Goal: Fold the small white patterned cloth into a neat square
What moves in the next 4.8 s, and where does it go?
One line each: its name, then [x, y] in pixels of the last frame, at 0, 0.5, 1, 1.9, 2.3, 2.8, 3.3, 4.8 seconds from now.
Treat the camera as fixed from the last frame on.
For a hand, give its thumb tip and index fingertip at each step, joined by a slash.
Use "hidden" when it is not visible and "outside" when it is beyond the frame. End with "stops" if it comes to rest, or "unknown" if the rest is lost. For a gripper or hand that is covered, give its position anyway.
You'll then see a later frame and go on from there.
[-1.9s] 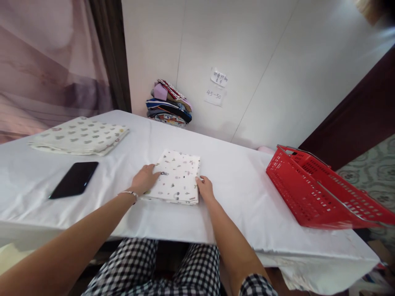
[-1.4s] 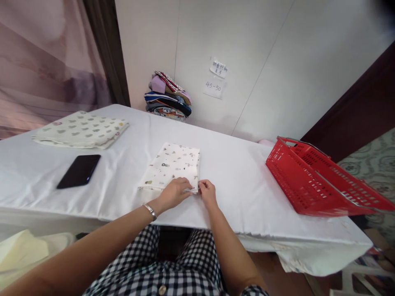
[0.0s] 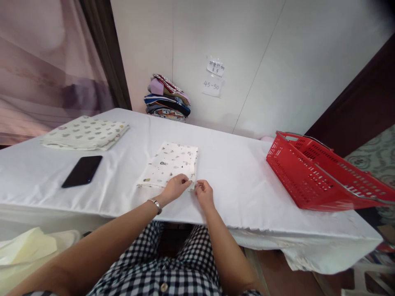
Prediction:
small white patterned cloth: [172, 166] [172, 166] [171, 165] [171, 167] [171, 166] [178, 172] [179, 174] [186, 178]
left hand: [190, 182]/[187, 185] [190, 191]/[190, 194] [183, 201]/[192, 196] [143, 184]/[148, 178] [143, 181]/[146, 174] [164, 186]/[163, 190] [175, 172]/[172, 163] [178, 160]/[181, 153]
right hand: [198, 187]/[196, 183] [199, 185]/[198, 181] [179, 176]/[179, 167] [183, 192]/[177, 181] [189, 190]/[177, 182] [211, 181]/[200, 175] [182, 166]/[187, 157] [180, 176]/[183, 166]

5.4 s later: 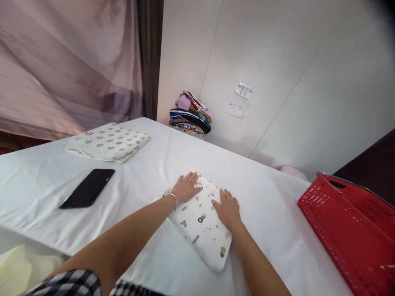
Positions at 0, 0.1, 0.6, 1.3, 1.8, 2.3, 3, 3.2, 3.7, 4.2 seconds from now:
small white patterned cloth: [199, 220] [199, 219] [200, 216] [212, 170] [199, 199] stops
left hand: [201, 188]/[200, 176] [201, 187]/[200, 176] [196, 177]/[188, 176] [202, 148]/[200, 139] [154, 211]/[171, 203] [174, 212]/[179, 207] [175, 214]/[179, 214] [177, 216]/[179, 212] [189, 216]/[189, 215] [184, 216]/[186, 219]
right hand: [214, 200]/[221, 190] [215, 201]/[221, 190] [220, 200]/[222, 190] [246, 182]/[246, 177] [226, 235]/[218, 221] [219, 227]/[215, 219] [228, 224]/[224, 224] [227, 226]/[223, 227] [216, 218]/[213, 220] [218, 225]/[216, 227]

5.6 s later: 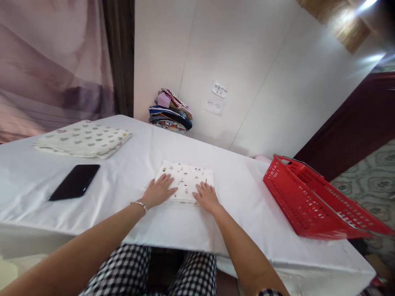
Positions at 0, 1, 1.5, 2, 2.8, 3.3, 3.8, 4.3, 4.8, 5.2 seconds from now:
left hand: [175, 189]/[174, 180] [178, 177]/[175, 169] [178, 177]/[175, 169] [177, 177]/[175, 169] [175, 197]/[177, 195] [175, 197]/[177, 196] [176, 198]/[178, 198] [163, 198]/[166, 196] [157, 198]/[162, 196] [152, 198]/[157, 195]
right hand: [194, 193]/[195, 186] [198, 178]/[203, 172] [190, 175]/[194, 169] [203, 185]/[206, 178] [204, 200]/[200, 197] [206, 203]/[202, 200] [206, 203]/[202, 201] [205, 205]/[202, 201] stops

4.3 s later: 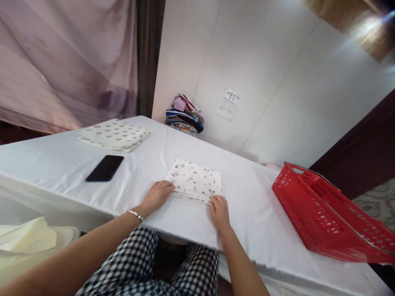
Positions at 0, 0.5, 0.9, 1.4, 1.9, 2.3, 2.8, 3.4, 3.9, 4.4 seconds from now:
left hand: [174, 191]/[176, 189] [169, 190]/[173, 189] [165, 189]/[168, 188] [164, 190]/[167, 188] [161, 191]/[167, 189] [169, 192]/[174, 188] [181, 193]/[183, 192] [191, 197]/[193, 195] [185, 195]/[187, 194] [186, 194]/[188, 193]
right hand: [212, 202]/[209, 199] [208, 203]/[204, 197] [209, 203]/[206, 198] [191, 195]/[187, 195] [201, 199]/[199, 198] [209, 201]/[207, 199] [211, 202]/[210, 200] [206, 199]/[204, 198] [202, 201]/[199, 196] [218, 204]/[215, 201]

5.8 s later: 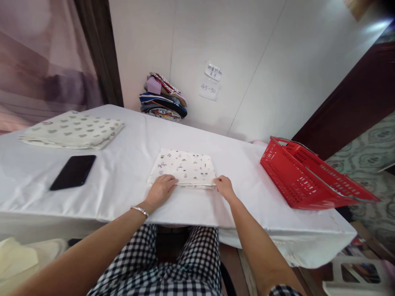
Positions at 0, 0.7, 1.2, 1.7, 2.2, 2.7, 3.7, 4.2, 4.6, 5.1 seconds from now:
left hand: [175, 184]/[179, 182] [175, 185]/[179, 183] [175, 185]/[179, 183] [175, 184]/[179, 183] [175, 184]/[179, 183] [175, 184]/[179, 183] [157, 183]/[160, 180] [163, 192]/[165, 188] [161, 191]/[163, 189] [155, 174]/[155, 168]
right hand: [214, 181]/[216, 185] [212, 183]/[215, 187] [200, 185]/[198, 177] [195, 187]/[192, 176] [199, 189]/[196, 177] [202, 189]/[198, 180] [207, 188]/[203, 182] [209, 189]/[205, 182] [206, 189]/[201, 183] [210, 185]/[210, 179]

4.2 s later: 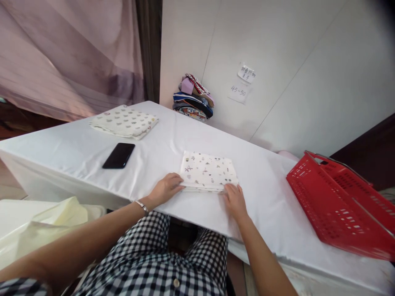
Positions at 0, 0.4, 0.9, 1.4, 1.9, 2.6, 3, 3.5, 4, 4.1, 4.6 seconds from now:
small white patterned cloth: [209, 172] [209, 172] [203, 173] [201, 174] [201, 175] [203, 174] stops
left hand: [183, 187]/[185, 184] [182, 186]/[183, 185] [178, 168]/[179, 163] [183, 161]/[180, 157] [185, 162]/[181, 160] [174, 172]/[167, 178] [176, 173]/[167, 179] [174, 175]/[171, 170] [175, 183]/[182, 180] [177, 185]/[183, 182] [183, 185]/[185, 181]
right hand: [226, 194]/[223, 186] [223, 194]/[219, 186] [227, 190]/[227, 184] [213, 171]/[217, 163] [213, 174]/[216, 168] [215, 199]/[215, 189] [218, 199]/[215, 193] [219, 202]/[215, 194] [227, 200]/[220, 193] [228, 200]/[221, 193] [224, 202]/[220, 193]

